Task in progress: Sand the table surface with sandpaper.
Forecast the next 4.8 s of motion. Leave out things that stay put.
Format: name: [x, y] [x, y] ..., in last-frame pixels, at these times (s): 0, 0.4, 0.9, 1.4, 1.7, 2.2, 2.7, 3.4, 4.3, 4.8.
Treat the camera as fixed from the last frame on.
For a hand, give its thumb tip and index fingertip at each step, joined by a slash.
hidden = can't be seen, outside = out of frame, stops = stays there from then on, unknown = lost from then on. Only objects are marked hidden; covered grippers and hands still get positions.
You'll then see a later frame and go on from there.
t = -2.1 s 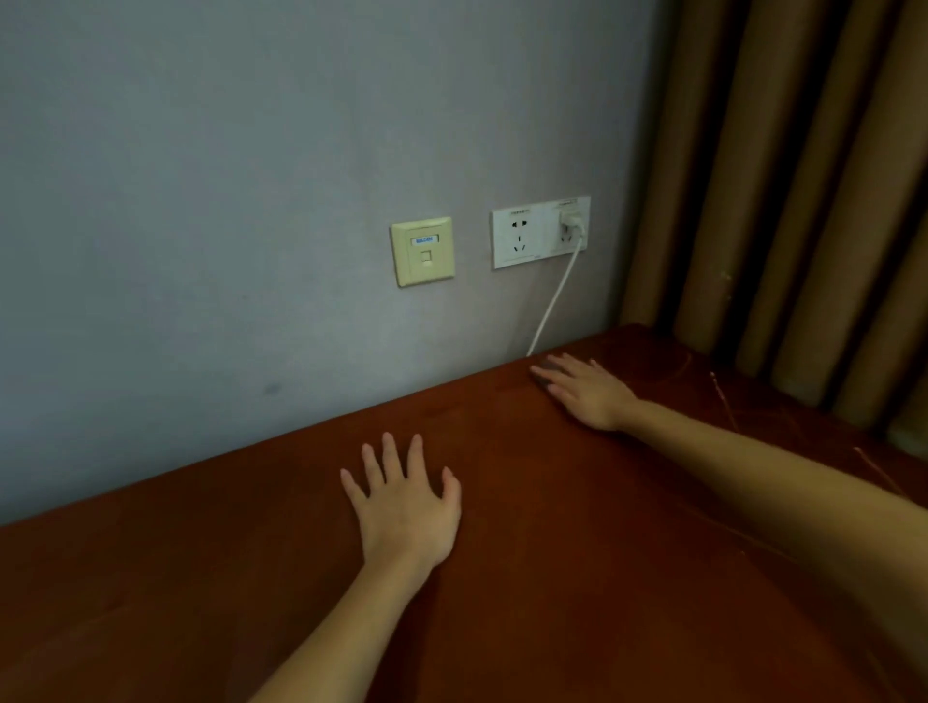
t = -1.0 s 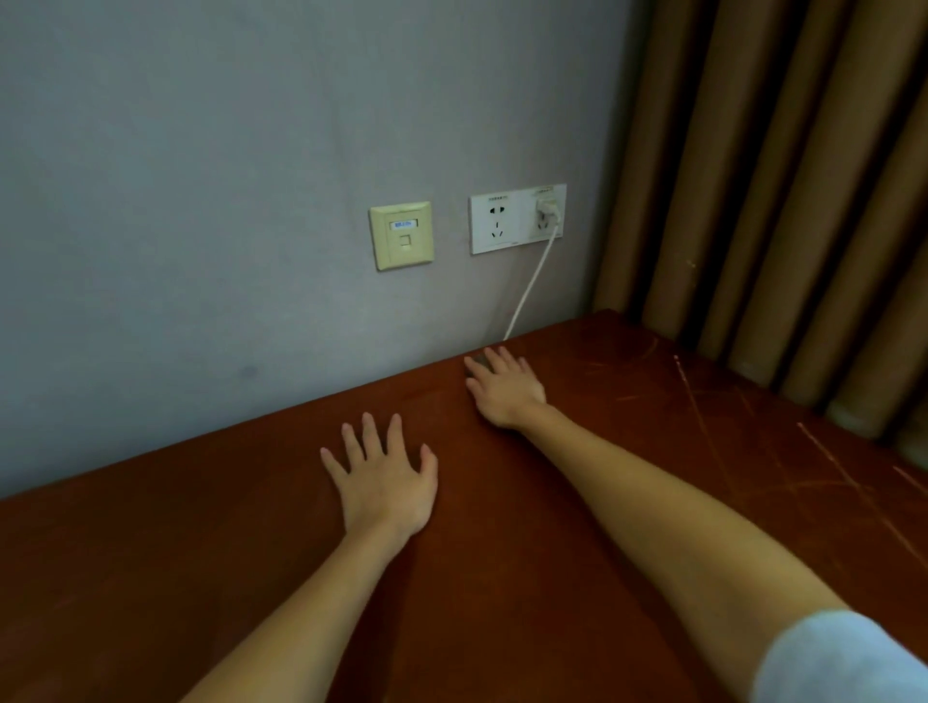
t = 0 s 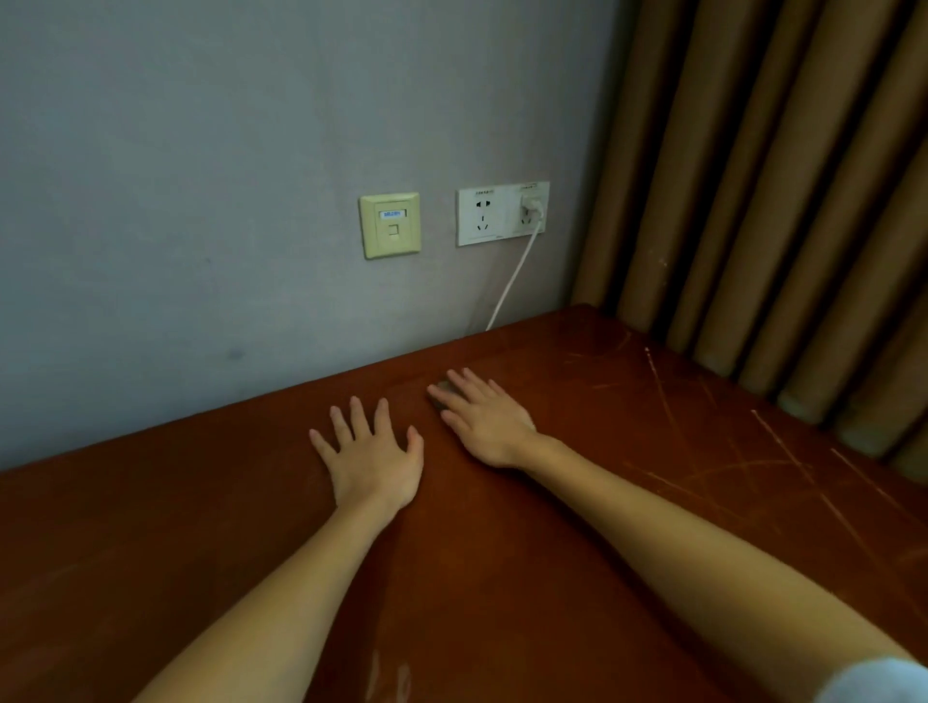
small dark gray sandpaper: [451, 391] [577, 402] [463, 434] [605, 428] [506, 485] [679, 475] [586, 586] [600, 515] [690, 602] [804, 574]
left hand: [410, 423]/[378, 394] [411, 423]/[378, 394] [407, 426]/[378, 400] [420, 489]/[393, 448] [428, 515]/[402, 468] [432, 521]/[404, 473] [433, 525]/[405, 477] [435, 536]/[409, 488] [437, 545]/[411, 496] [473, 580]/[452, 519]
right hand: [444, 409]/[432, 382] [577, 413]/[561, 387] [461, 458]/[441, 423] [593, 442]/[583, 410] [497, 511]/[481, 467] [676, 495]/[654, 455] [596, 645]/[546, 550] [593, 548]/[570, 494] [693, 650]/[653, 569] [813, 604]/[773, 541]

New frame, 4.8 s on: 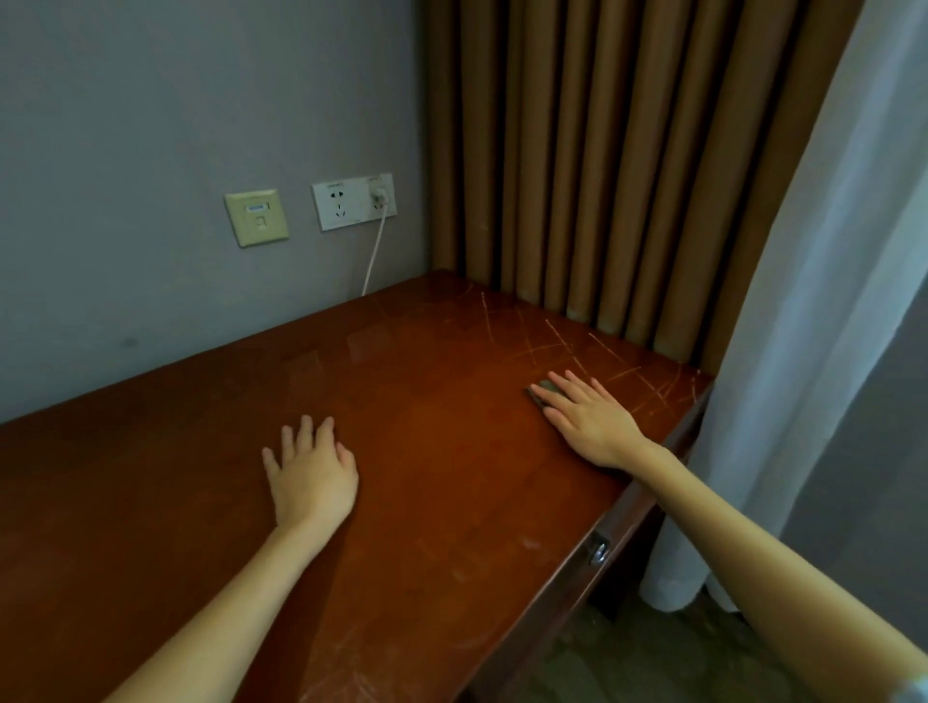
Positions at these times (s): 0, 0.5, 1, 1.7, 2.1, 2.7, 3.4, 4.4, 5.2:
small dark gray sandpaper: [545, 393] [549, 462] [595, 373] [664, 372] [608, 362] [662, 355] [622, 382] [616, 346] [578, 367]
left hand: [338, 436]/[323, 408] [454, 428]/[438, 395] [480, 418]/[461, 386] [483, 410]/[463, 378] [483, 411]/[463, 380] [484, 405]/[463, 374] [455, 398]/[435, 368] stops
right hand: [546, 405]/[533, 381] [566, 480]/[529, 447] [593, 387]/[581, 364] [666, 381]/[662, 356] [605, 377]/[594, 353] [665, 359]/[663, 348] [624, 392]/[618, 365] [619, 352]/[615, 336] [586, 377]/[574, 351]

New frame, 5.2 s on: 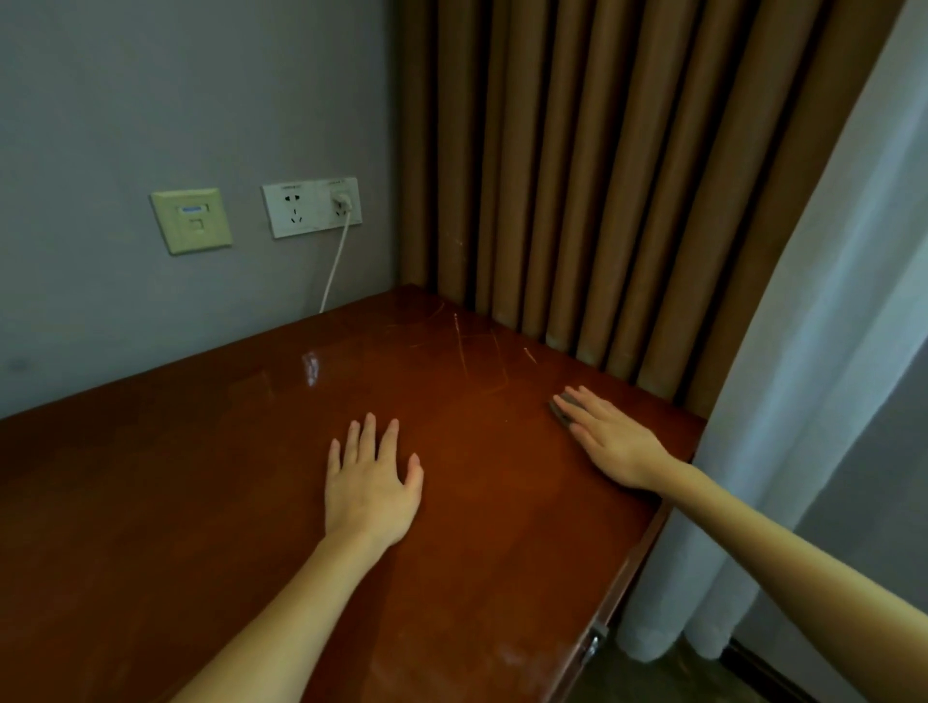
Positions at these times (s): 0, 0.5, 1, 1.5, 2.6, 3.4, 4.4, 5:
small dark gray sandpaper: [563, 409] [446, 395] [545, 382] [490, 372] [489, 361] [483, 331] [432, 343] [408, 376]
left hand: [415, 447]/[393, 407] [416, 446]/[393, 407] [416, 444]/[393, 403] [418, 439]/[396, 400] [407, 421]/[389, 383] [408, 419]/[390, 381] [410, 416]/[389, 378] [365, 380]/[344, 353]
right hand: [572, 421]/[558, 390] [442, 411]/[434, 380] [548, 393]/[536, 370] [492, 384]/[483, 360] [493, 369]/[482, 348] [482, 338]/[480, 321] [431, 353]/[427, 332] [408, 388]/[393, 367]

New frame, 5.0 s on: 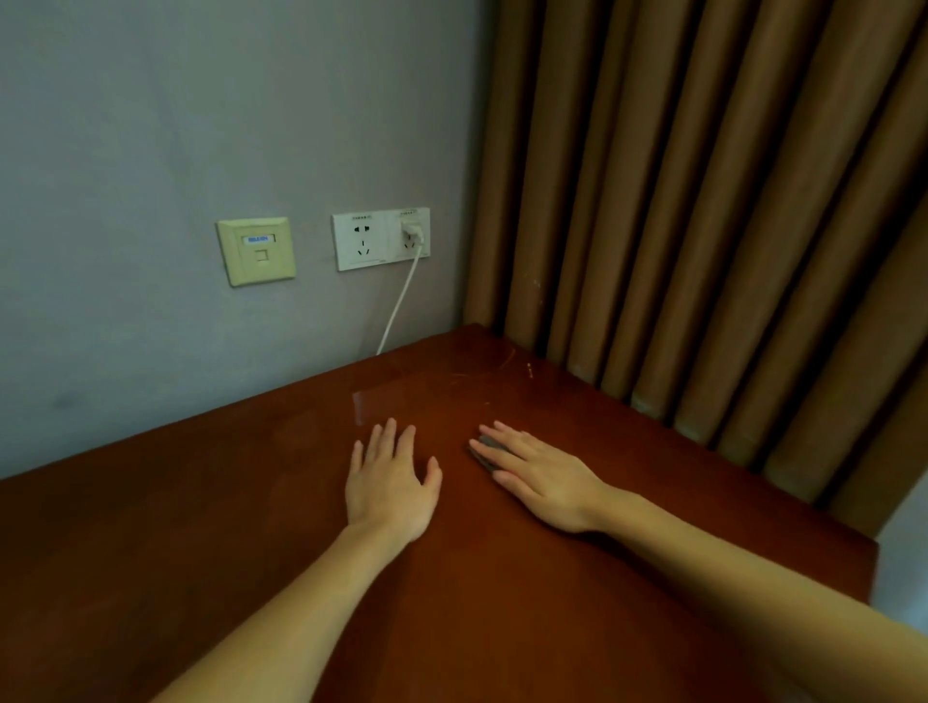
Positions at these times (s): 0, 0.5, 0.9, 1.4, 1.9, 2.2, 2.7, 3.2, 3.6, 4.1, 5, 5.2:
small dark gray sandpaper: [489, 451] [404, 354] [416, 368] [451, 390] [421, 338] [454, 384] [551, 360] [479, 393] [534, 358] [441, 360] [422, 343] [443, 359]
left hand: [435, 450]/[411, 412] [418, 414]/[394, 381] [421, 418]/[398, 385] stops
right hand: [491, 470]/[469, 435] [400, 361]/[393, 345] [419, 380]/[407, 361] [457, 401]/[438, 380] [419, 345]/[411, 334] [459, 395]/[444, 372] [542, 365]/[550, 351] [481, 407]/[471, 381] [524, 366]/[529, 350] [438, 370]/[435, 351] [418, 351]/[411, 335] [449, 367]/[436, 349]

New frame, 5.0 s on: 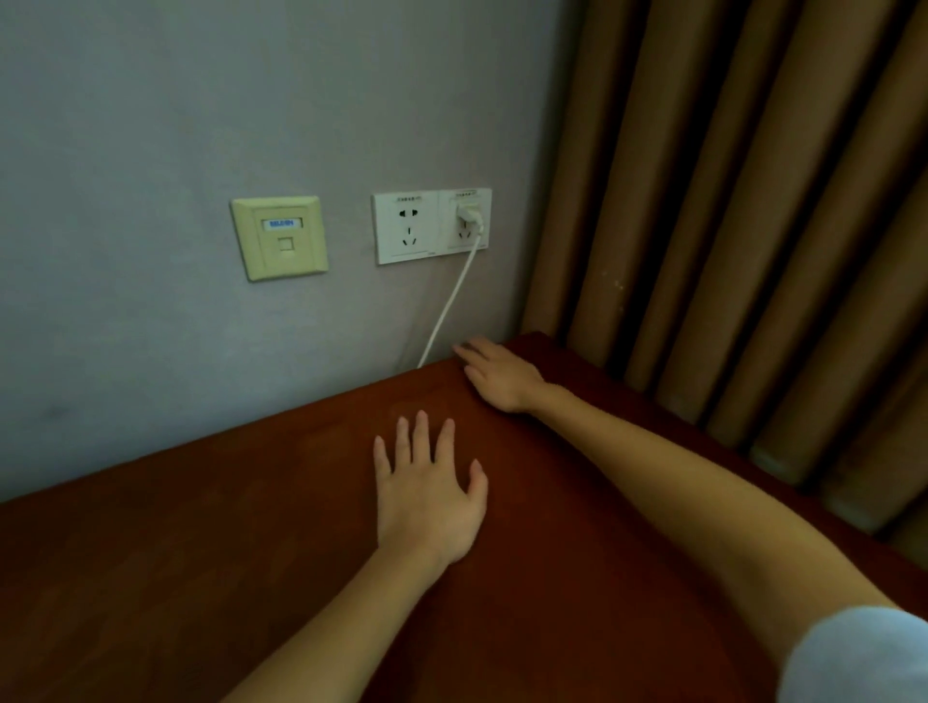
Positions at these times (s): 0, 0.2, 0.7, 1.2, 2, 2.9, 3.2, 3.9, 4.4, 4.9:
small dark gray sandpaper: [473, 354] [499, 376] [487, 343] [492, 365] [484, 375] [669, 424] [743, 450] [209, 434] [594, 450] [884, 539]
left hand: [475, 452]/[447, 405] [477, 453]/[449, 406] [464, 447]/[419, 401] [364, 490]/[353, 437] [226, 516]/[205, 458] [229, 520]/[209, 466] [226, 521]/[202, 466] [165, 560]/[156, 494] [145, 632]/[128, 558] [139, 642]/[119, 567]
right hand: [468, 364]/[460, 343] [506, 388]/[490, 363] [476, 351]/[483, 336] [491, 378]/[487, 355] [463, 389]/[489, 363] [666, 440]/[665, 411] [707, 460]/[738, 437] [187, 459]/[203, 425] [584, 467]/[582, 430] [846, 544]/[866, 515]

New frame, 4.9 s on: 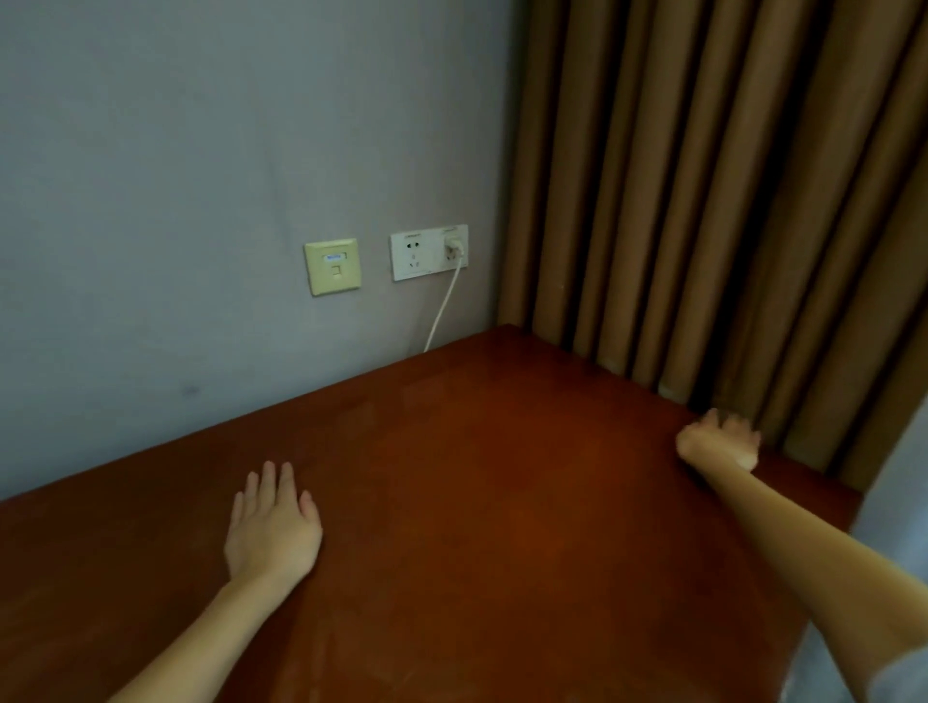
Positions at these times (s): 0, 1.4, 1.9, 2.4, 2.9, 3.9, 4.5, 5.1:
small dark gray sandpaper: [721, 420] [510, 406] [787, 458] [544, 428] [289, 404] [747, 456] [679, 481] [332, 421]
left hand: [303, 483]/[280, 454] [276, 510]/[243, 481] [327, 524]/[294, 492] [261, 529]/[225, 491] [240, 528]/[204, 487] [360, 552]/[334, 511] [355, 555]/[329, 512] [62, 605]/[8, 559]
right hand: [698, 424]/[714, 411] [502, 416]/[499, 394] [768, 464]/[781, 444] [524, 438]/[546, 412] [266, 418]/[288, 394] [735, 469]/[735, 443] [656, 492]/[678, 463] [305, 437]/[336, 407]

